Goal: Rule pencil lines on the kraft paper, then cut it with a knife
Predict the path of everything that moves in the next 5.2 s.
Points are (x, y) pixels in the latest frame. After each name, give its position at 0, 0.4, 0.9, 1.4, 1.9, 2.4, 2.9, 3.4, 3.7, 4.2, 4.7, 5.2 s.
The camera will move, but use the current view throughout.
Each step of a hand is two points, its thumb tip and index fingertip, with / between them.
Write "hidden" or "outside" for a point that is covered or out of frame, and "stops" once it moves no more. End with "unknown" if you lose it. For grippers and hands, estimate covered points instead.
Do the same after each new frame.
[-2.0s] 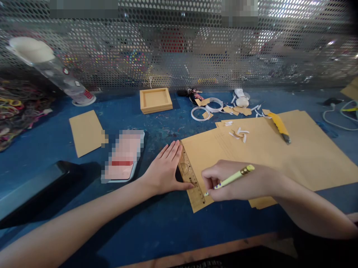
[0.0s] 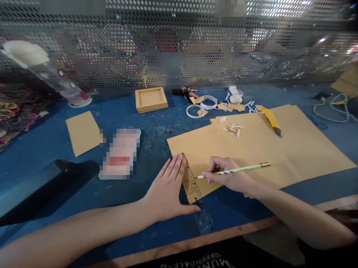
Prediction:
yellow-green pencil with blue spots: (232, 171) (232, 171) (233, 170) (239, 165) (247, 158) (255, 141) (255, 140) (242, 143) (241, 142) (261, 143) (253, 179) (246, 175)
clear plastic ruler: (195, 194) (195, 194) (195, 193) (194, 193) (181, 191) (171, 179) (171, 176) (164, 161) stops
left hand: (200, 210)/(186, 160) (201, 210)/(186, 160) (201, 210)/(185, 160) (201, 210)/(185, 160) (187, 205)/(176, 159) (175, 191)/(174, 157) (173, 188)/(173, 153) (165, 171)/(172, 151) (183, 223)/(200, 209) (190, 234)/(209, 215) (190, 230)/(207, 215) (192, 225)/(207, 213)

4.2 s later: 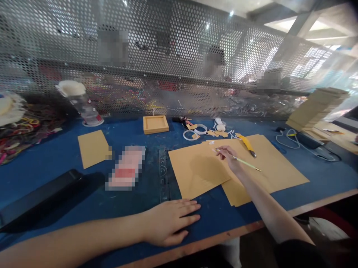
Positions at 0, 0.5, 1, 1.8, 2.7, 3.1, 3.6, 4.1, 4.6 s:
yellow-green pencil with blue spots: (237, 159) (232, 185) (228, 183) (228, 183) (226, 179) (226, 179) (225, 180) (213, 166) (210, 167)
left hand: (186, 237)/(202, 219) (186, 233)/(200, 220) (188, 228)/(200, 218) stops
right hand: (220, 148)/(219, 151) (199, 182)/(206, 182) (196, 184)/(204, 189) (198, 186)/(204, 189) (198, 186)/(205, 188) (198, 186)/(205, 188) (198, 186)/(206, 189) (192, 181)/(198, 180) (191, 181)/(198, 180)

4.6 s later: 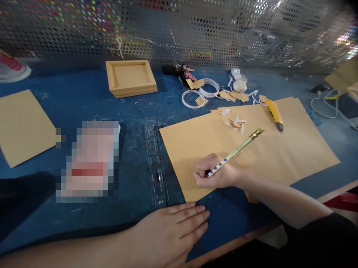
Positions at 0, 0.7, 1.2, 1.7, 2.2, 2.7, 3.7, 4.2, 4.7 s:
yellow-green pencil with blue spots: (228, 158) (225, 154) (227, 153) (229, 150) (267, 209) (268, 212) (268, 209) (269, 205) (267, 204)
right hand: (198, 177)/(210, 178) (197, 177)/(209, 178) (197, 177)/(209, 178) (195, 174)/(210, 174) (209, 192)/(218, 195) (211, 196)/(224, 206) (210, 193)/(222, 203) (211, 190)/(223, 199) (212, 188)/(223, 197)

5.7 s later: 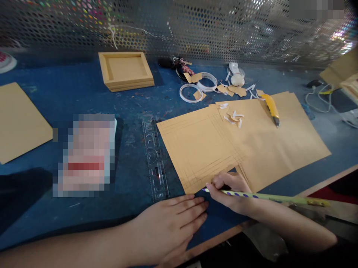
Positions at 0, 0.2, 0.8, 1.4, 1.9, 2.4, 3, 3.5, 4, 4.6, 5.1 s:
yellow-green pencil with blue spots: (263, 197) (265, 192) (281, 192) (234, 145) (265, 152) (221, 160) (253, 166) (255, 158) (255, 157) (255, 154) (254, 153)
kraft paper sheet with pencil lines: (198, 148) (198, 148) (198, 148) (198, 148) (207, 148) (179, 143) (172, 145) stops
right hand: (210, 183)/(220, 191) (211, 181)/(223, 189) (235, 158)/(231, 165) (231, 134)/(238, 134) (241, 131)/(257, 134) (213, 141)/(222, 143) (211, 156)/(215, 157) (213, 154)/(225, 161) stops

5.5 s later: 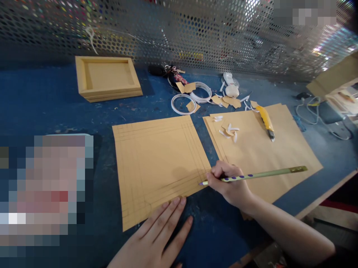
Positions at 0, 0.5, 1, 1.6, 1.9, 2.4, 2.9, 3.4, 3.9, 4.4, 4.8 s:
yellow-green pencil with blue spots: (251, 176) (254, 177) (254, 179) (255, 181) (256, 179) (255, 179) (252, 182) (250, 172) (250, 169) stops
right hand: (207, 175)/(222, 182) (209, 172)/(224, 182) (206, 173)/(220, 182) (207, 173)/(220, 182) (207, 171)/(220, 181) (207, 171)/(220, 181) (207, 173)/(214, 175) (202, 179)/(217, 184) (204, 177)/(219, 183) stops

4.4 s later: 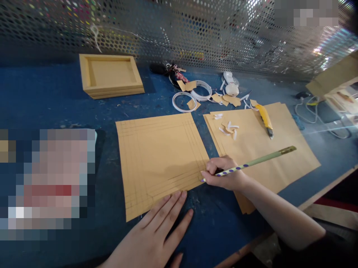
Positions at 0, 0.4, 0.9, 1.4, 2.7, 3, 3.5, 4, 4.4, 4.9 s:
yellow-green pencil with blue spots: (248, 165) (249, 163) (252, 154) (260, 167) (254, 150) (234, 145) (227, 133) stops
kraft paper sheet with pencil lines: (163, 161) (163, 161) (163, 161) (166, 162) (185, 204) (182, 194) (183, 197) stops
left hand: (187, 246)/(193, 211) (187, 246)/(194, 211) (185, 247)/(192, 212) (183, 244)/(194, 211) (184, 228)/(186, 190) (172, 204)/(181, 188) (178, 213)/(181, 188) (177, 216)/(182, 188) (175, 218)/(182, 188) (174, 218)/(181, 189)
right hand: (204, 172)/(218, 177) (206, 172)/(220, 177) (219, 147)/(218, 156) (219, 149)/(218, 141) (203, 145)/(200, 142) (192, 146)/(200, 146) (190, 139)/(203, 144) stops

